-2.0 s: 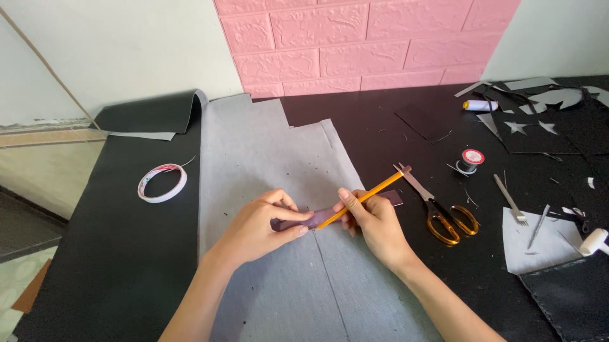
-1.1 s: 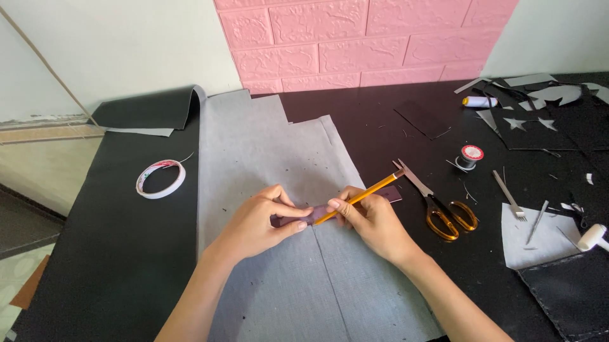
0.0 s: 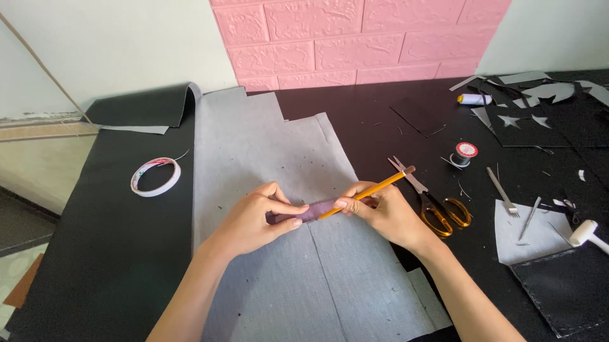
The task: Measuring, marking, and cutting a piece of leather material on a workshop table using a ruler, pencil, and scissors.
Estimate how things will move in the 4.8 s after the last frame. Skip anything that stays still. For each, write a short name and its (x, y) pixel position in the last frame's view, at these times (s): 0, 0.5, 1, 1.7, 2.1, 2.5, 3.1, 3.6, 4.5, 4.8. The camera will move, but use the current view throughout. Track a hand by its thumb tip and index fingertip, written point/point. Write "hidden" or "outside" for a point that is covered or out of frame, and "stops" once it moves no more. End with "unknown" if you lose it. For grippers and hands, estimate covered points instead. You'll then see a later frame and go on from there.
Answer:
yellow pencil: (367, 193) (378, 189) (377, 188) (357, 200) (367, 195) (382, 188) (402, 177) (396, 175) (409, 169) (400, 171)
right hand: (335, 202)/(338, 208) (347, 200)/(349, 206) (346, 197)/(348, 206) (322, 211)/(324, 213) (334, 206)/(336, 208) (346, 199)/(351, 201) (369, 188)/(374, 195) (363, 184)/(368, 194) (371, 177)/(378, 190) (364, 178)/(370, 190)

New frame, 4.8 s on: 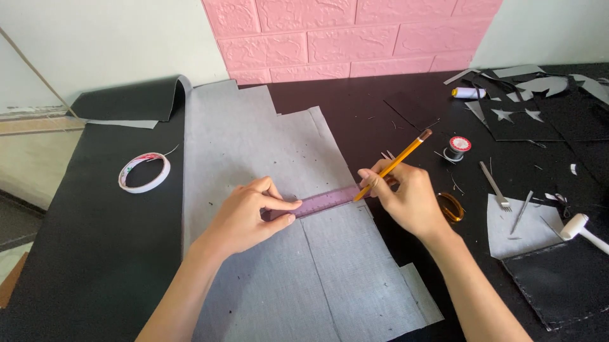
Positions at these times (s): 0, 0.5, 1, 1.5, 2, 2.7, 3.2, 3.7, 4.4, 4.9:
purple transparent ruler: (309, 205) (309, 204) (310, 206) (309, 204) (310, 204) (283, 192) (277, 218) (304, 259) (363, 267) (380, 253)
yellow pencil: (393, 165) (386, 169) (392, 166) (407, 159) (403, 162) (421, 157) (398, 169) (402, 169) (412, 182) (424, 182)
left hand: (290, 221)/(295, 210) (290, 219)/(297, 208) (290, 220)/(296, 208) (290, 221)/(297, 208) (290, 221)/(297, 208) (278, 207)/(292, 187) (295, 235)/(272, 213) (309, 286)/(319, 255) (364, 279)/(348, 224) (384, 264)/(360, 215)
right hand: (357, 173)/(362, 185) (353, 174)/(358, 187) (360, 170)/(364, 187) (374, 163)/(377, 181) (373, 162)/(373, 180) (396, 147)/(384, 167) (379, 156)/(358, 165) (378, 161)/(362, 164) (384, 176)/(370, 178) (390, 181)/(383, 190)

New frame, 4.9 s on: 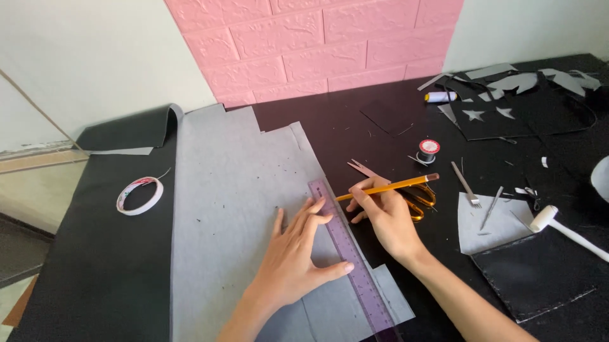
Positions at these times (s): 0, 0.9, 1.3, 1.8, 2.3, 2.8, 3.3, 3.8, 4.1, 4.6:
yellow pencil: (387, 187) (393, 187) (396, 186) (404, 201) (395, 203) (389, 208) stops
right hand: (355, 189)/(352, 197) (361, 187)/(353, 199) (366, 188)/(357, 195) (371, 184)/(363, 203) (361, 187)/(350, 204) (353, 190)/(350, 212) stops

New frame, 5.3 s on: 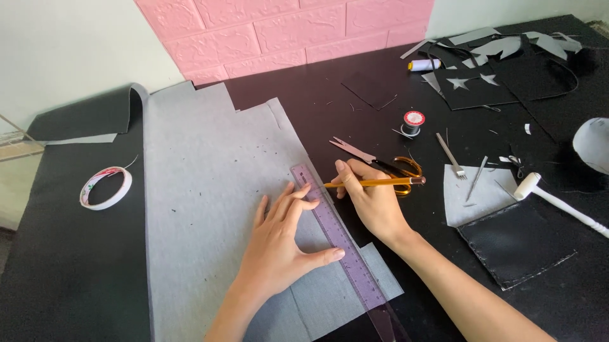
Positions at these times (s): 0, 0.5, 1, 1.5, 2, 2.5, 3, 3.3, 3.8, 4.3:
yellow pencil: (374, 182) (368, 190) (367, 189) (366, 192) (368, 191) (384, 187) (371, 176) (375, 185) (401, 210) (421, 234)
right hand: (339, 164)/(334, 189) (332, 171)/(345, 197) (332, 170)/(340, 197) (332, 171)/(341, 198) (334, 172)/(343, 198) (349, 171)/(343, 202) (336, 161)/(333, 187) (340, 168)/(339, 195) (360, 192)/(352, 217) (377, 213)/(371, 245)

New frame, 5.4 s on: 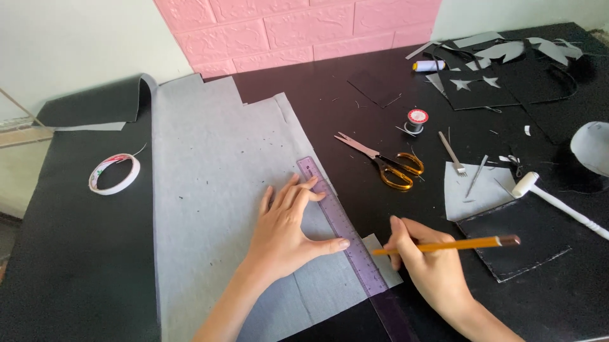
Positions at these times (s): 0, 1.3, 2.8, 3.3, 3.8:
purple transparent ruler: (346, 234) (344, 238) (193, 269) stops
yellow pencil: (444, 246) (469, 289) (369, 220) stops
right hand: (393, 222)/(391, 261) (424, 255)/(410, 259) (395, 211)/(355, 183) (401, 191)/(385, 173) (396, 174)/(402, 160)

